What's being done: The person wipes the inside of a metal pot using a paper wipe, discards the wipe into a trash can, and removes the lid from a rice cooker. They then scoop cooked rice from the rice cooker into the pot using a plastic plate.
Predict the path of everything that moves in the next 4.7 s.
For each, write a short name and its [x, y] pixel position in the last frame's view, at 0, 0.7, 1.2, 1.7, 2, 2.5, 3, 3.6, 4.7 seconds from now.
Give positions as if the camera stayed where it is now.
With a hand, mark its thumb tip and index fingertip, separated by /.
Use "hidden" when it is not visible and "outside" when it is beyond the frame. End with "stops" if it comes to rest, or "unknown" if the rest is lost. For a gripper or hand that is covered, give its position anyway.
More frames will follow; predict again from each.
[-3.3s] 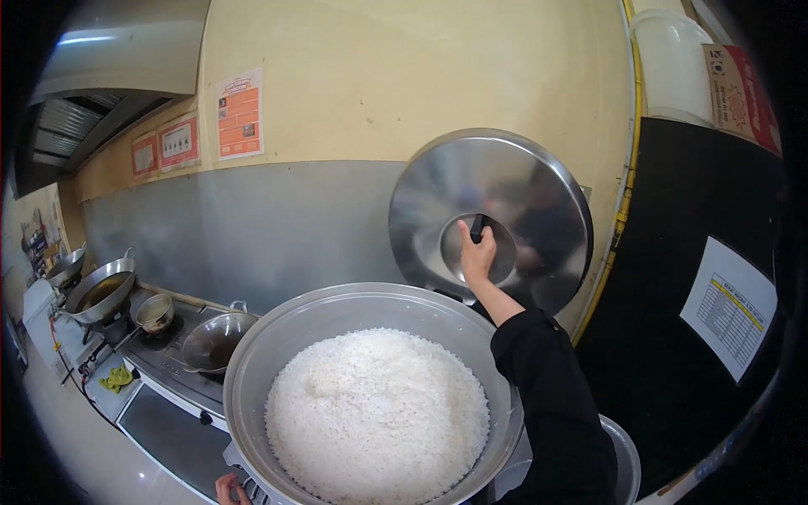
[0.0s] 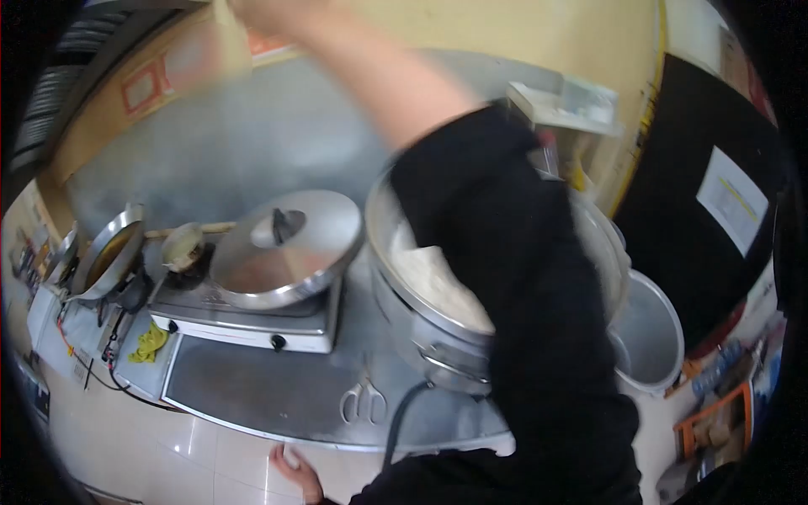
purple plastic plate: hidden [538, 392] [483, 503] [643, 202] [535, 179] [475, 214] [462, 235] [474, 217] [473, 224]
left hand: [284, 463]/[276, 460] [520, 421]/[520, 421] outside [670, 315]/[616, 279] [516, 381]/[444, 357] [517, 362]/[456, 337] [518, 343]/[463, 315] [500, 223]/[496, 214] [290, 403]/[234, 409]
right hand: [230, 12]/outside [716, 323]/[713, 301] [711, 245]/[682, 214] [665, 167]/[654, 145] [544, 149]/[537, 140] [463, 186]/[458, 184] [432, 206]/[444, 212] [440, 199]/[440, 192] [452, 194]/[458, 199]

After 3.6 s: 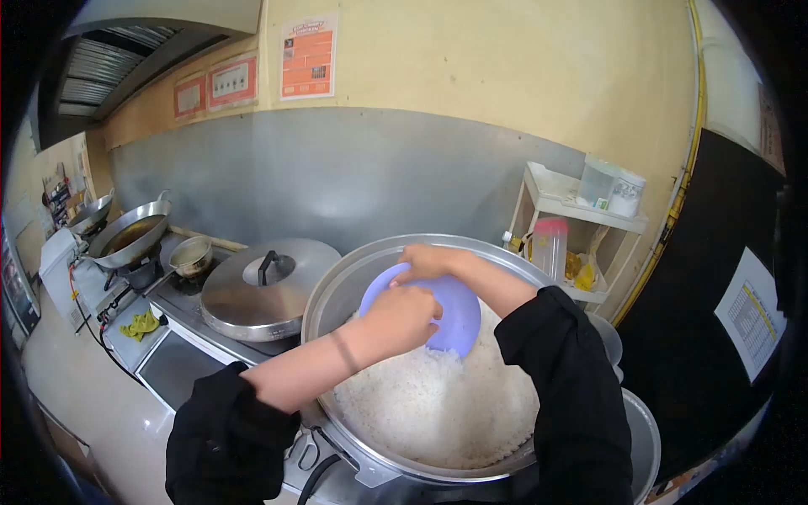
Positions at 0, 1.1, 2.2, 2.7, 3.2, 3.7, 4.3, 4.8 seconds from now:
purple plastic plate: [429, 313] [427, 319] [462, 392] [644, 363] [638, 428] [588, 304] [499, 311] [488, 343]
left hand: [433, 332]/[434, 321] [190, 418]/[152, 403] [324, 435]/[258, 380] [255, 446]/[251, 428] [371, 489]/[373, 487] [315, 487]/[304, 474] [392, 484]/[349, 444] [386, 492]/[342, 440]
right hand: [393, 289]/[403, 279] [408, 286]/[422, 289] [456, 340]/[469, 341] [677, 343]/[666, 339] [659, 428]/[663, 412] [624, 285]/[621, 269] [478, 277]/[496, 277] [449, 317]/[474, 318]

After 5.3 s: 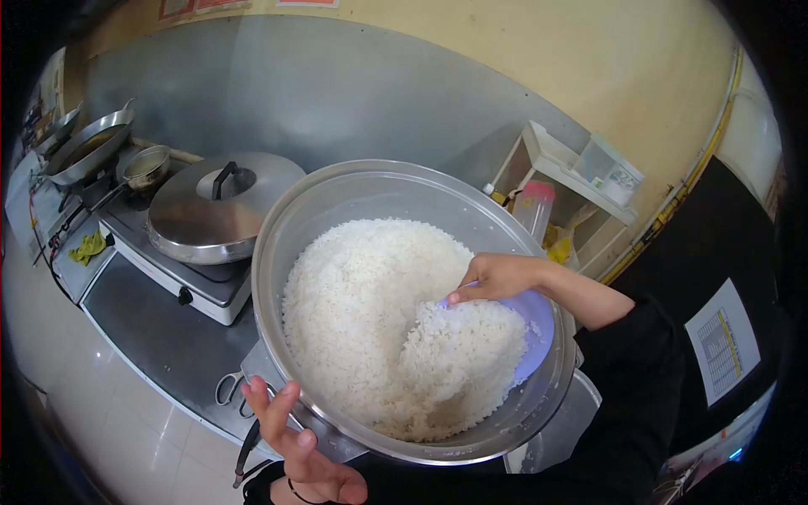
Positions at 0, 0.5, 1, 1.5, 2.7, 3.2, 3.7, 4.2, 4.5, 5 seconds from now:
purple plastic plate: [499, 333] [486, 330] [578, 291] [614, 415] [458, 231] [438, 255] [452, 299] [462, 278] [440, 343] [466, 341]
left hand: [359, 491]/[299, 425] [363, 495]/[290, 431] outside/[240, 501] [274, 504]/[236, 473] [353, 469]/[236, 395] unknown
right hand: [452, 300]/[468, 303] [456, 275]/[470, 286] [609, 236]/[595, 247] [632, 407]/[633, 399] [446, 205]/[455, 200] [402, 239]/[421, 236] [407, 286]/[435, 276] [458, 243]/[464, 237] [420, 313]/[431, 315] [458, 294]/[463, 301]

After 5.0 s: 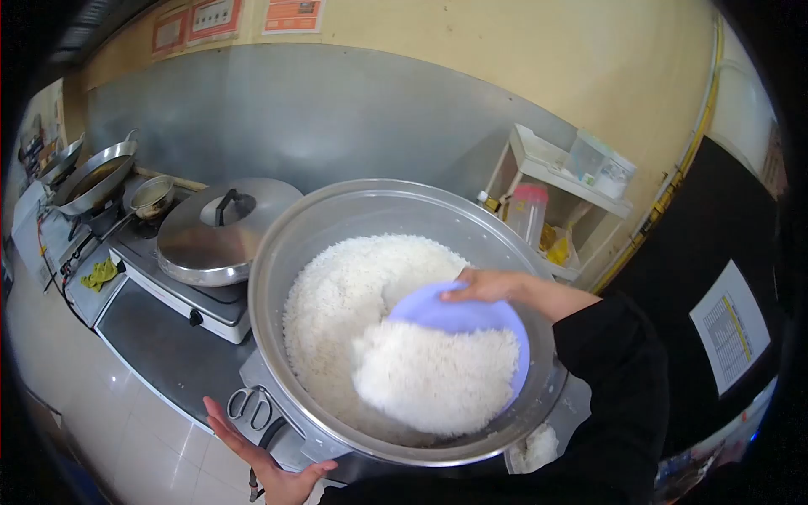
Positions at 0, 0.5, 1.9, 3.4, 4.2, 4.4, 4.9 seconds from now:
purple plastic plate: [457, 346] [635, 370] [627, 328] [360, 278] [410, 286] [401, 300] [390, 342]
left hand: [336, 461]/[205, 418] outside/[430, 484] [336, 501]/[328, 481] [359, 443]/[281, 437] [342, 448]/[267, 421] [337, 449]/[273, 426] [330, 454]/[268, 426]
right hand: [445, 301]/[453, 308] [666, 339]/[659, 340] [664, 318]/[661, 304] [337, 252]/[343, 247] [404, 245]/[407, 246] [389, 261]/[393, 264] [372, 312]/[381, 321]

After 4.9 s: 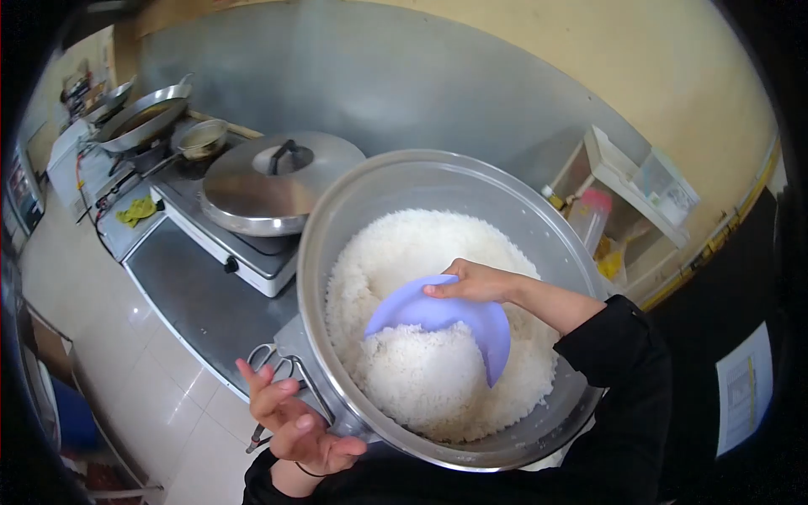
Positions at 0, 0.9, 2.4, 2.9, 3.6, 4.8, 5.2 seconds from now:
purple plastic plate: [439, 328] [598, 344] [591, 447] [620, 437] [472, 272] [443, 297] [499, 314]
left hand: [362, 448]/[301, 413] outside [523, 478]/[517, 433] outside/[479, 481] [356, 463]/[311, 415] [379, 439]/[315, 425] [370, 451]/[304, 431]
right hand: [428, 294]/[433, 304] [645, 315]/[628, 315] [597, 465]/[589, 448] [640, 432]/[634, 413] [483, 239]/[483, 231] [438, 284]/[421, 270] [541, 291]/[506, 272]

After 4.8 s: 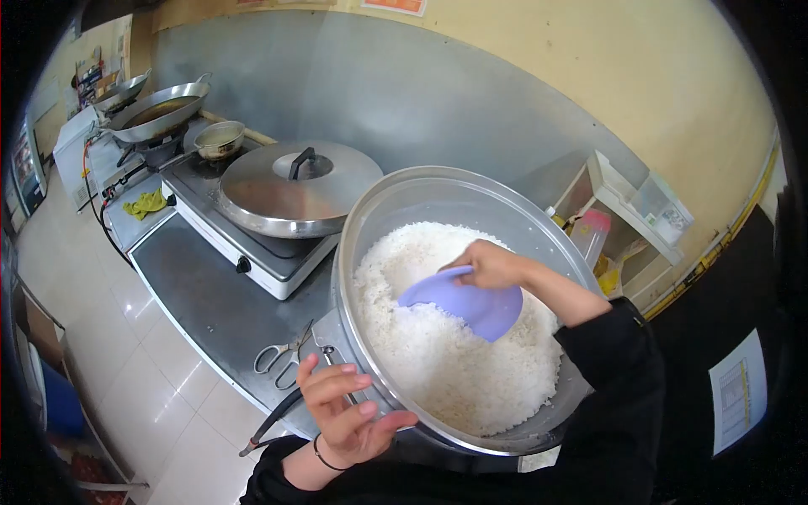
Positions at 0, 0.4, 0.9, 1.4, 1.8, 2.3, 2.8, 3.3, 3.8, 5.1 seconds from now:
purple plastic plate: [462, 300] [518, 311] [461, 306] [467, 327] [467, 338] [505, 356] [470, 339] [465, 346] [483, 352] [636, 444]
left hand: [422, 419]/[372, 402] [415, 430]/[361, 408] [419, 427]/[374, 405] [428, 422]/[387, 408] [428, 425]/[389, 406] [417, 432]/[359, 404] [417, 431]/[365, 389] [402, 446]/[338, 399] unknown
right hand: [458, 287]/[443, 275] [554, 292]/[525, 274] [451, 281]/[450, 279] [451, 292]/[459, 298] [434, 314]/[447, 317] [500, 339]/[495, 329] [459, 318]/[463, 319] [439, 316]/[448, 332] [476, 321]/[482, 337] [652, 455]/[652, 447]

